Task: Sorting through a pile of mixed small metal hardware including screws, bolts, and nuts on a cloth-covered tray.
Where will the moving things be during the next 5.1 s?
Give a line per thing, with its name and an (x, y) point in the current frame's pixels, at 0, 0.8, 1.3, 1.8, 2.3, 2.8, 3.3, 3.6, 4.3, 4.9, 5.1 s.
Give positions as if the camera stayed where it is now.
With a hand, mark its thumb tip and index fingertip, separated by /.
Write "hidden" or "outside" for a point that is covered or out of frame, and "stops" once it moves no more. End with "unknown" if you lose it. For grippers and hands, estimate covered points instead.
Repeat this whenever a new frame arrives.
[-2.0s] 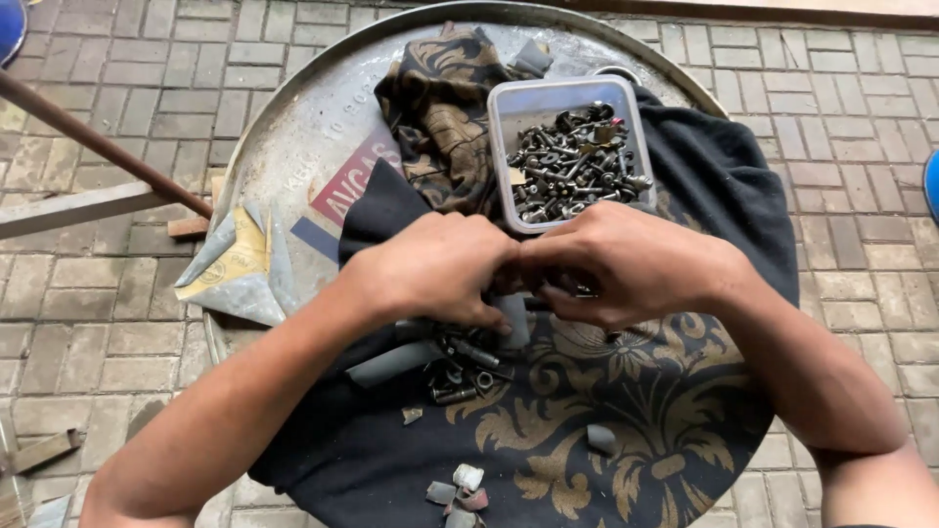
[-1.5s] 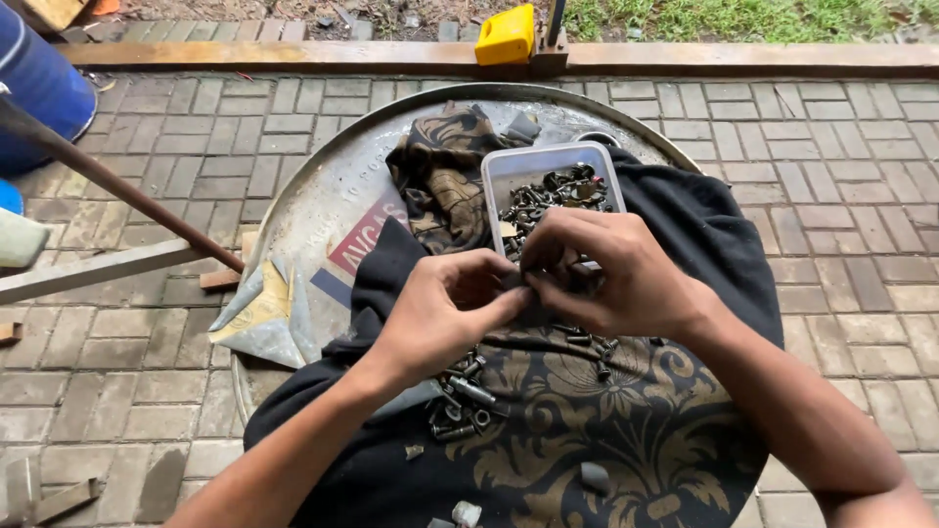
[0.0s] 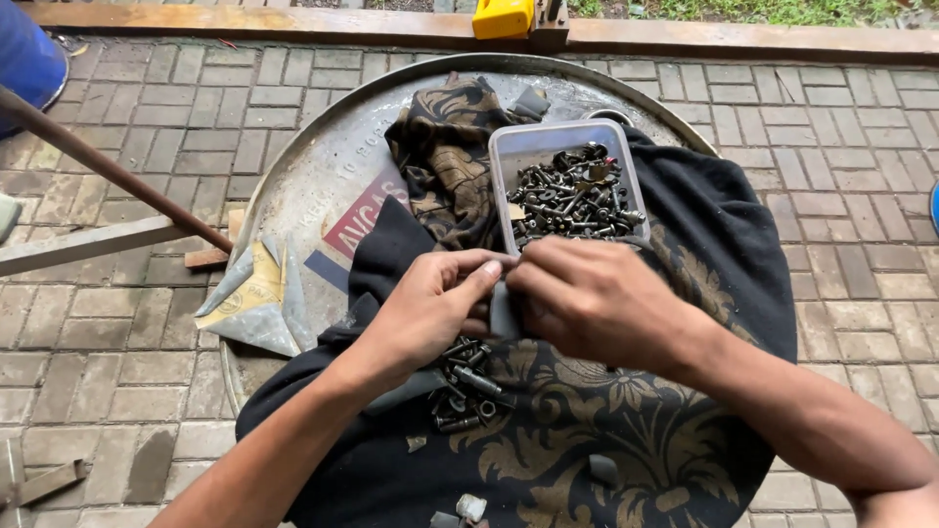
small grey sandpaper piece: (502, 308) (503, 289) (514, 258) (518, 243) (524, 254) (521, 252) (523, 240) (522, 242) (533, 246) (512, 249) (519, 247)
left hand: (496, 266)/(526, 263) (507, 261)/(515, 256) (518, 269)/(523, 233) (527, 271)/(531, 229) (518, 266)/(532, 248) (517, 267)/(533, 250) (518, 263)/(533, 239) (512, 262)/(529, 240) (516, 270)/(540, 237) (488, 263)/(530, 221) (489, 250)/(543, 219)
right hand: (529, 290)/(522, 293) (530, 272)/(521, 264) (536, 246)/(531, 240) (537, 236)/(536, 238) (538, 230)/(542, 226) (538, 235)/(544, 232) (526, 256)/(535, 239) (522, 259)/(530, 258) (541, 253)/(547, 241) (537, 255)/(539, 244) (546, 247)/(541, 237)

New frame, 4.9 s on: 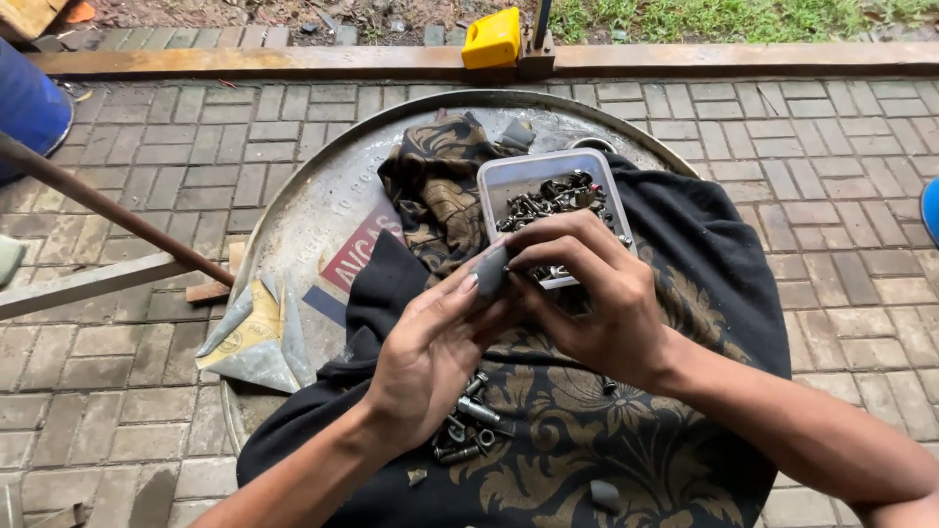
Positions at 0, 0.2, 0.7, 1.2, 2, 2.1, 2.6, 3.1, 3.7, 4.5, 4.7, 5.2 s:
small grey sandpaper piece: (490, 273) (496, 270) (505, 268) (512, 282) (509, 281) (510, 268) (501, 283) (506, 282) (504, 278) (504, 282) (511, 284) (501, 282)
small metal screw: (506, 268) (510, 267) (515, 261) (521, 255) (521, 255) (500, 295) hidden hidden hidden hidden (522, 253) hidden
left hand: (470, 286)/(510, 243) (471, 273)/(522, 241) (464, 295)/(527, 237) (479, 314)/(533, 241) (483, 311)/(535, 240) (478, 310)/(528, 242) (471, 320)/(519, 253) (474, 323)/(521, 253) (473, 319)/(526, 247) (480, 323)/(528, 251) (474, 318)/(534, 249) (465, 318)/(525, 255)
right hand: (515, 276)/(517, 267) (524, 268)/(518, 259) (521, 293)/(520, 268) (528, 258)/(528, 246) (528, 262)/(530, 246) (511, 301)/(516, 278) (519, 277)/(516, 255) (521, 266)/(526, 250) (520, 290)/(521, 266) (516, 282)/(522, 263) (529, 255)/(532, 244) (518, 285)/(520, 265)

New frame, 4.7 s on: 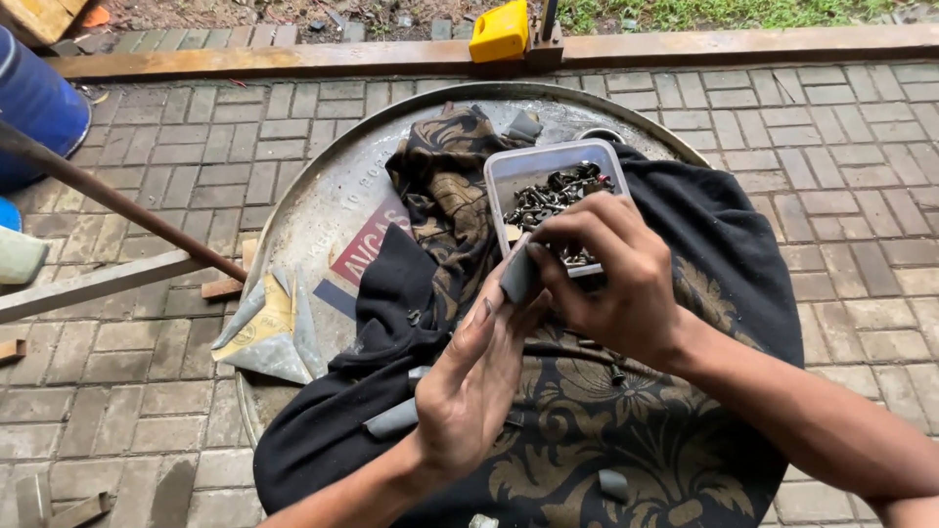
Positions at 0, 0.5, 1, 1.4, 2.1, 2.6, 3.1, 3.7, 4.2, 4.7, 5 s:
small grey sandpaper piece: (518, 276) (508, 273) (509, 271) (510, 271) (516, 269) (512, 267) (513, 274) (526, 270) (524, 286) (524, 332) hidden
small metal screw: (528, 245) hidden hidden hidden hidden hidden hidden hidden hidden (546, 277) hidden
left hand: (481, 308)/(540, 241) (472, 308)/(531, 247) (481, 319)/(528, 239) (473, 312)/(530, 242) (485, 315)/(533, 245) (482, 318)/(525, 232) (491, 327)/(528, 240) (525, 389)/(525, 255) (539, 308)/(554, 315) (561, 353)/(524, 243) (511, 362)/(597, 295)
right hand: (536, 248)/(538, 236) (525, 277)/(526, 258) (525, 285)/(526, 263) (526, 285)/(529, 261) (535, 259)/(535, 244) (524, 277)/(529, 256) (530, 276)/(535, 261) (524, 303)/(531, 291) (541, 287)/(538, 277) (567, 283)/(570, 268) (540, 360)/(537, 337)

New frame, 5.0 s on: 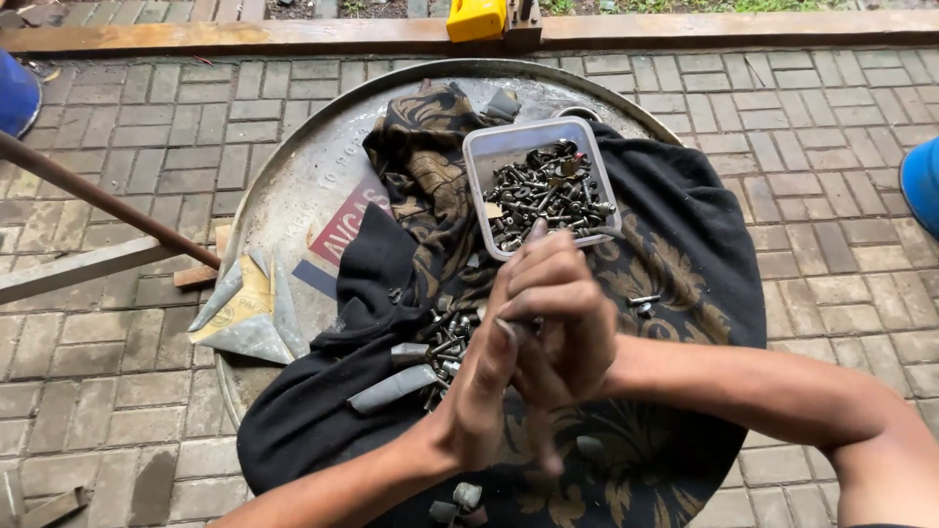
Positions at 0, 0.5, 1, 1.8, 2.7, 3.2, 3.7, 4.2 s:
small grey sandpaper piece: hidden hidden hidden (476, 237) (485, 244) (490, 245) (482, 258) (483, 257)
left hand: (492, 336)/(576, 272) (470, 319)/(536, 228) (503, 310)/(504, 305) (487, 242)/(506, 197) (449, 260)/(503, 219) (449, 270)/(498, 211) (433, 269)/(513, 213) (460, 280)/(502, 218)
right hand: (521, 335)/(518, 314) (487, 317)/(486, 291) (515, 180)/(517, 177) (498, 234)/(500, 228) (494, 251)/(502, 235) (506, 235)/(506, 229) (502, 246)/(500, 238) (495, 263)/(500, 248)

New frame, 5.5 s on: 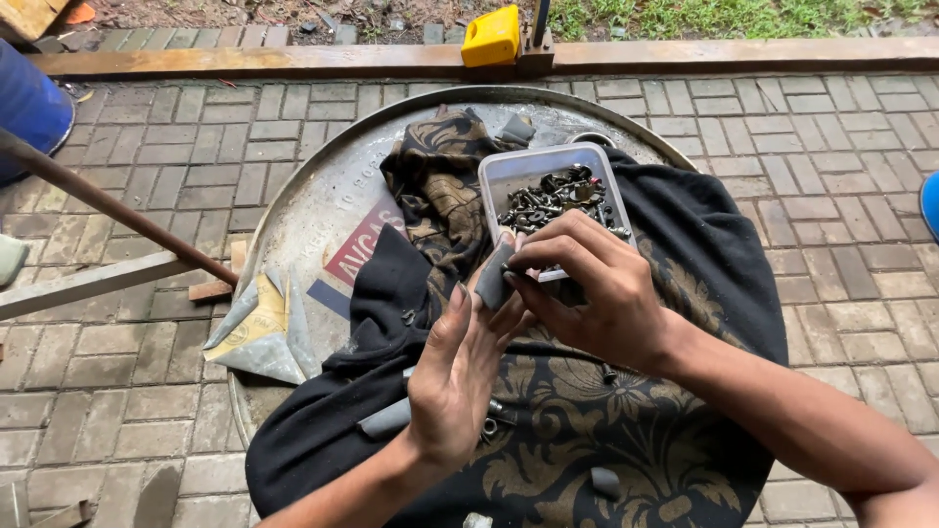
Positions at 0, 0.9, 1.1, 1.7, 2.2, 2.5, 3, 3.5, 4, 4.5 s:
right hand: (512, 275)/(516, 260) (515, 266)/(517, 256) (516, 265)/(519, 255) (516, 259)/(519, 246) (514, 272)/(512, 255) (513, 268)/(516, 251) (503, 305)/(506, 283) (510, 290)/(510, 268) (513, 265)/(516, 251) (510, 276)/(513, 258)

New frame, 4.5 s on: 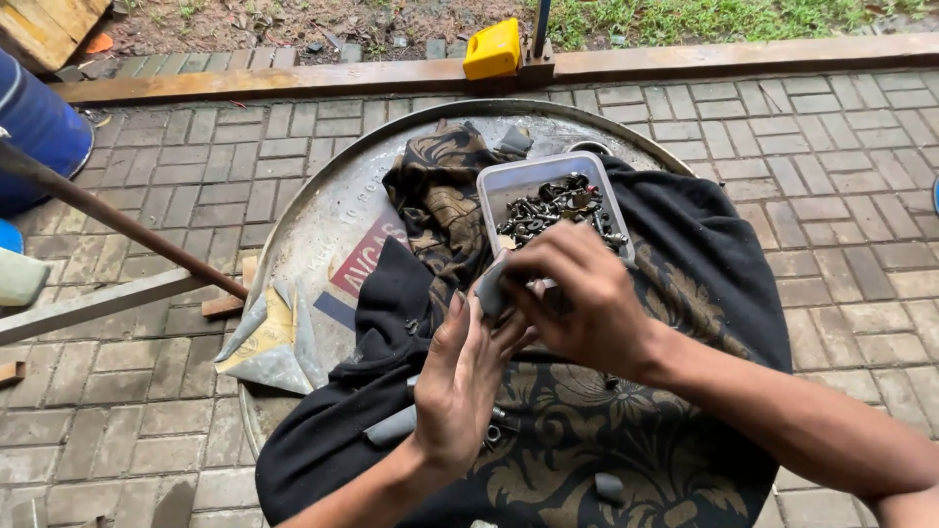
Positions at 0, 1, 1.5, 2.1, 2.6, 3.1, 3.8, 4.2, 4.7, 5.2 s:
left hand: (455, 303)/(524, 255) (453, 306)/(521, 256) (447, 304)/(514, 256) (450, 306)/(522, 253) (449, 303)/(526, 261) (447, 302)/(524, 258) (437, 303)/(535, 266) stops
right hand: (507, 285)/(509, 267) (493, 316)/(498, 301) (491, 316)/(492, 301) (503, 311)/(498, 291) (495, 318)/(498, 304) (495, 318)/(498, 309) (515, 294)/(515, 271) (509, 305)/(513, 288) (499, 320)/(502, 306) (496, 321)/(499, 312)

